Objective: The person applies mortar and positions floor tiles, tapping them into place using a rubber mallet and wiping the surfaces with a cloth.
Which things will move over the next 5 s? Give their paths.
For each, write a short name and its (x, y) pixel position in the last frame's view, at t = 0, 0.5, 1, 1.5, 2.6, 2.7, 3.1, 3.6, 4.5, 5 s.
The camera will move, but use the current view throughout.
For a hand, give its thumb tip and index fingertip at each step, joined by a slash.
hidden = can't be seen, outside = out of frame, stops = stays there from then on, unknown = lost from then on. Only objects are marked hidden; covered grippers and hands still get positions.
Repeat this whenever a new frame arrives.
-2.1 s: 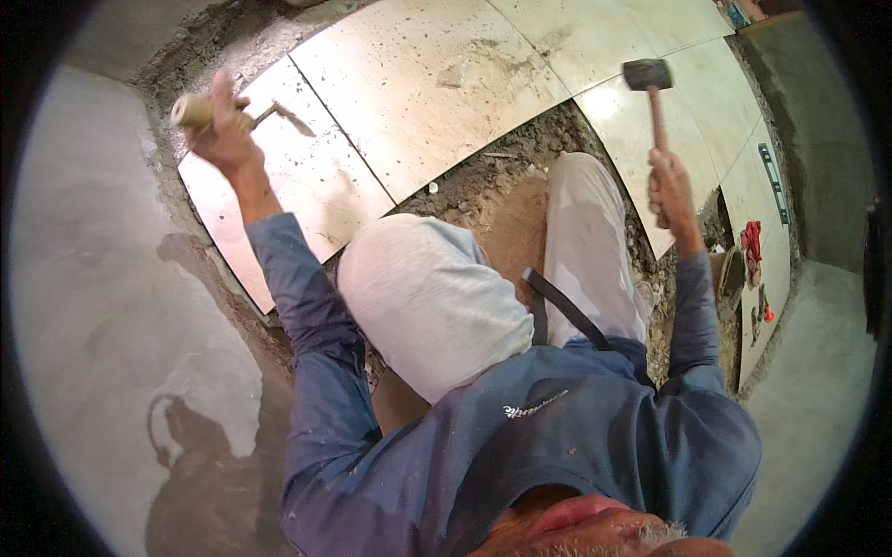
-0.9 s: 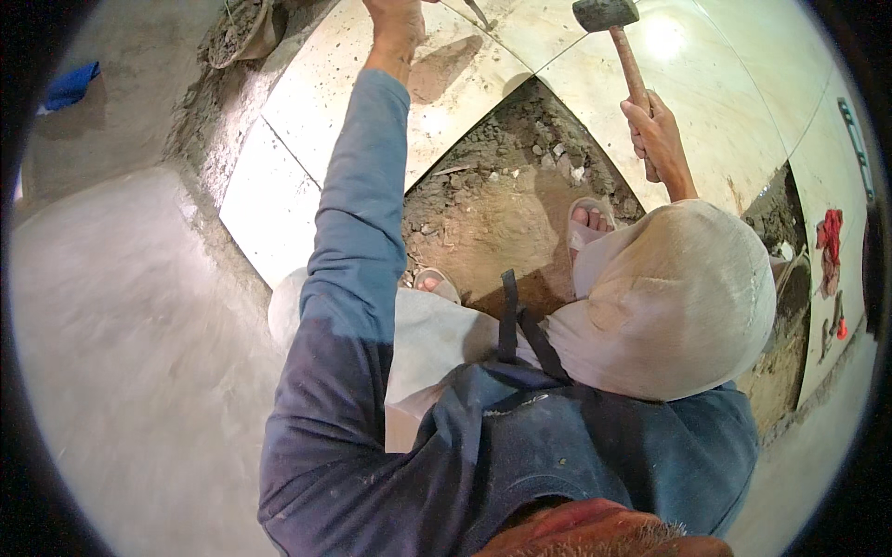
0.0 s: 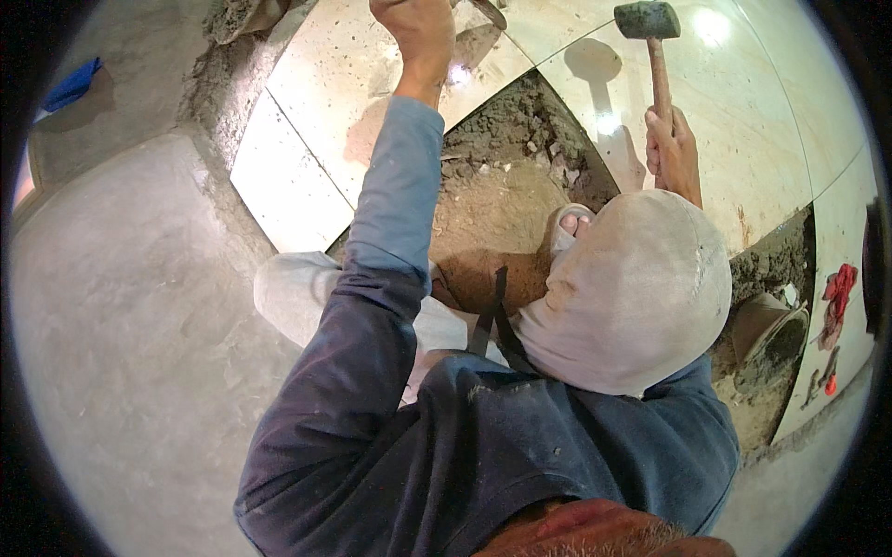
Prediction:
rubber mallet with wooden handle: (654, 42) (656, 6) outside (515, 19) outside outside outside (612, 1) (643, 12) (633, 14)
small trowel with pale wooden handle: (474, 4) (426, 10) (432, 3) (428, 10) (436, 15) (447, 10) (443, 15) (459, 8) (436, 17) outside
right hand: (651, 115)/(649, 114) (620, 47)/(618, 58) (567, 57)/(574, 62) (551, 66)/(557, 65) (598, 31)/(602, 36) (601, 37)/(605, 39) (609, 32)/(608, 41) (582, 57)/(577, 61) (645, 71)/(648, 79) (645, 80)/(647, 88)

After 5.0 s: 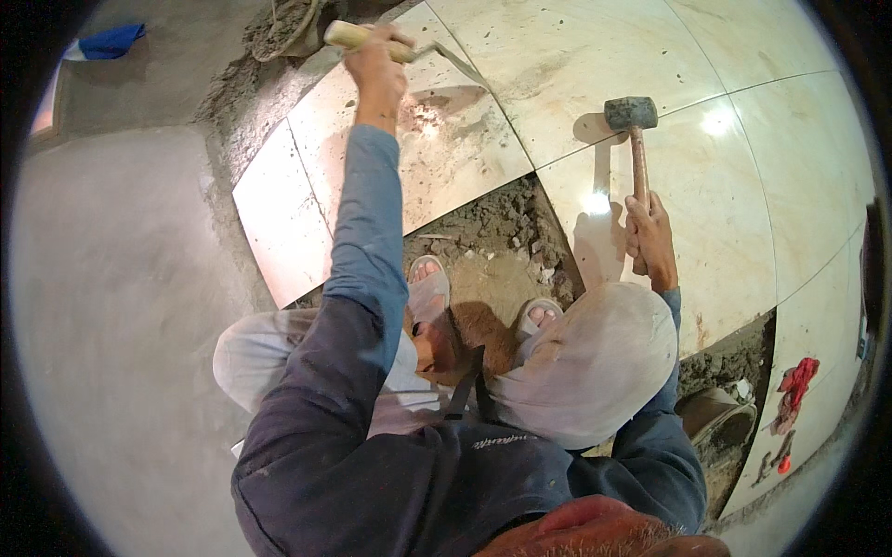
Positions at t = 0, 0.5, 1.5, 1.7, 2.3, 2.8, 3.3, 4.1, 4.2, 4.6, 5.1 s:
rubber mallet with wooden handle: (636, 132) (618, 96) (480, 28) (592, 8) (485, 25) (486, 29) (478, 31) (485, 35) (480, 35) (484, 36) (655, 79)
small trowel with pale wooden handle: (406, 53) (382, 17) (415, 17) (421, 12) (413, 13) (401, 24) (401, 29) (404, 25) (396, 33) (395, 33) hidden
left hand: (394, 25)/(375, 25) outside outside outside outside (399, 7)/(390, 9) (397, 16)/(388, 19) (392, 5)/(390, 8) (389, 14)/(386, 17) (389, 15)/(386, 20) (395, 42)/(389, 46)
right hand: (631, 198)/(631, 203) (619, 163)/(619, 171) (508, 69)/(515, 75) (544, 45)/(546, 53) (493, 75)/(500, 77) (505, 77)/(508, 84) (493, 62)/(503, 76) (496, 69)/(500, 85) (501, 65)/(507, 87) (504, 74)/(510, 94) (649, 118)/(643, 131)

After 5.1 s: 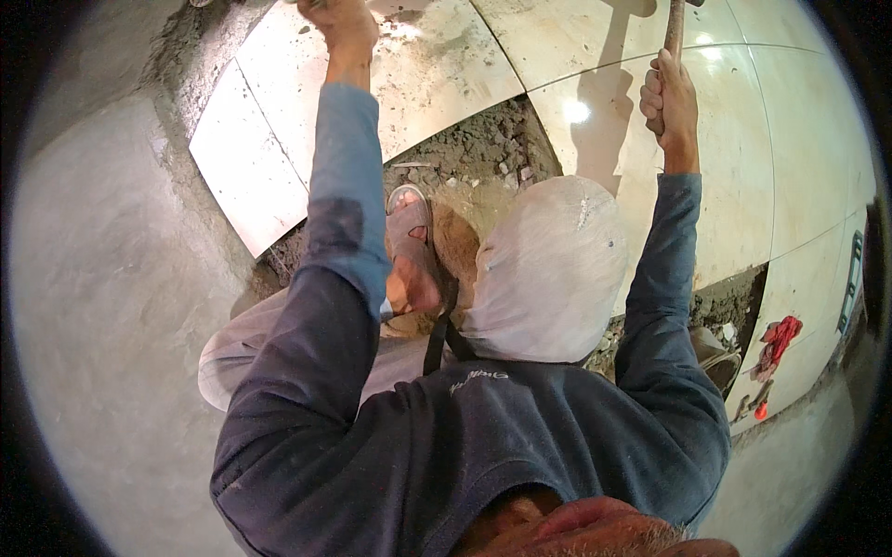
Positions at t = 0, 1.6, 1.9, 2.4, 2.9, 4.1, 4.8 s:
rubber mallet with wooden handle: (677, 14) (630, 44) (630, 40) (664, 58) (624, 5) outside outside
small trowel with pale wooden handle: hidden (459, 30) (448, 30) outside outside outside outside
left hand: outside (450, 1)/(442, 16) outside outside outside outside outside
right hand: (666, 52)/(656, 64) (594, 98)/(591, 98) (626, 107)/(617, 120) (656, 126)/(650, 144) (635, 75)/(631, 93) outside outside

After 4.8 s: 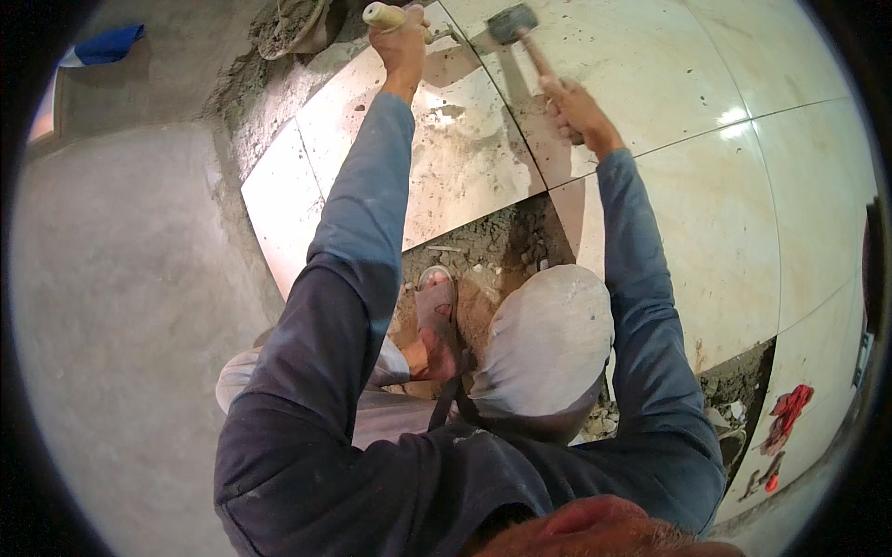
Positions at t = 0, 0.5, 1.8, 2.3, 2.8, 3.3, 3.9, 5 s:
rubber mallet with wooden handle: (527, 40) (542, 35) (486, 13) (506, 8) outside outside (485, 17) (681, 141)
small trowel with pale wooden handle: (424, 35) (423, 31) outside outside (392, 5) outside (408, 8) (515, 127)
left hand: (418, 9)/(410, 17) outside/(407, 7) outside outside outside outside outside (495, 72)/(488, 77)
right hand: (544, 77)/(547, 94) (554, 86)/(560, 104) (516, 38)/(519, 56) (524, 39)/(525, 58) (523, 28)/(521, 48) (545, 13)/(538, 30) (499, 51)/(503, 67) (652, 199)/(639, 213)

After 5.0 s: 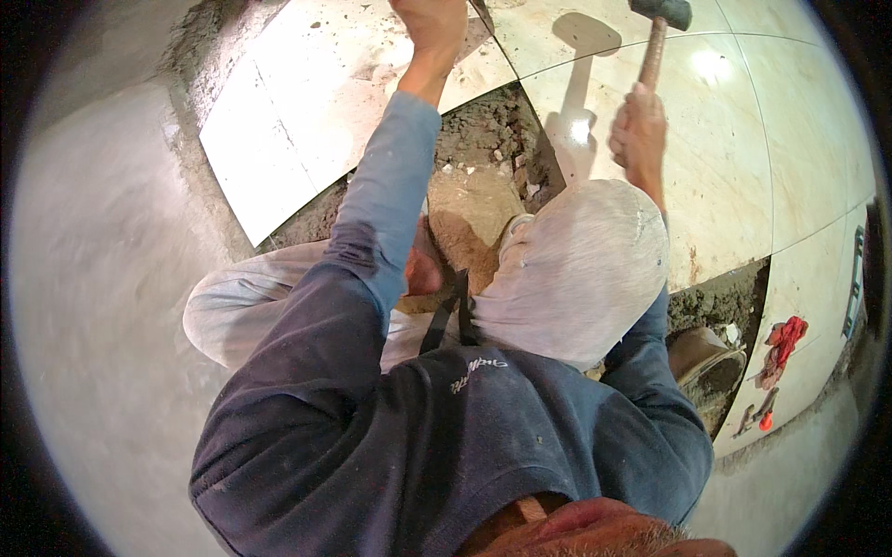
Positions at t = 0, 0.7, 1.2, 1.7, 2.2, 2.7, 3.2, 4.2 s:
rubber mallet with wooden handle: (658, 31) outside outside (222, 2) (360, 7) (324, 28) (298, 55) (312, 76)
small trowel with pale wooden handle: (478, 10) outside (228, 108) (234, 95) (229, 74) (215, 95) (229, 86) (257, 125)
left hand: outside outside (178, 87)/(176, 94) (214, 93)/(219, 94) (221, 67)/(218, 68) (208, 86)/(207, 88) (210, 97)/(214, 99) (238, 117)/(241, 123)
right hand: (631, 85)/(618, 103) (679, 25)/(680, 48) outside (252, 16)/(281, 6) (344, 46)/(343, 63) (319, 70)/(324, 82) (301, 99)/(309, 109) (326, 107)/(339, 116)

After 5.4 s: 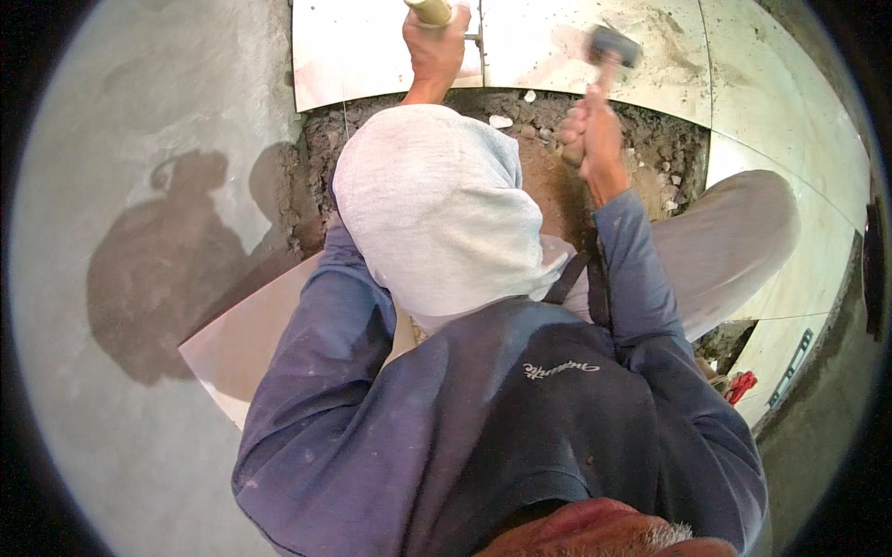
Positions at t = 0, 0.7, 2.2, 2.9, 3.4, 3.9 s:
rubber mallet with wooden handle: (609, 64) (512, 71) (627, 17) outside outside outside
small trowel with pale wooden handle: (461, 32) (451, 36) outside outside outside outside
left hand: (467, 7)/(455, 13) (456, 13)/(442, 16) outside outside outside outside
right hand: (588, 90)/(579, 107) (512, 113)/(515, 128) (568, 29)/(559, 39) (612, 20)/(607, 32) (619, 12)/(609, 23) outside

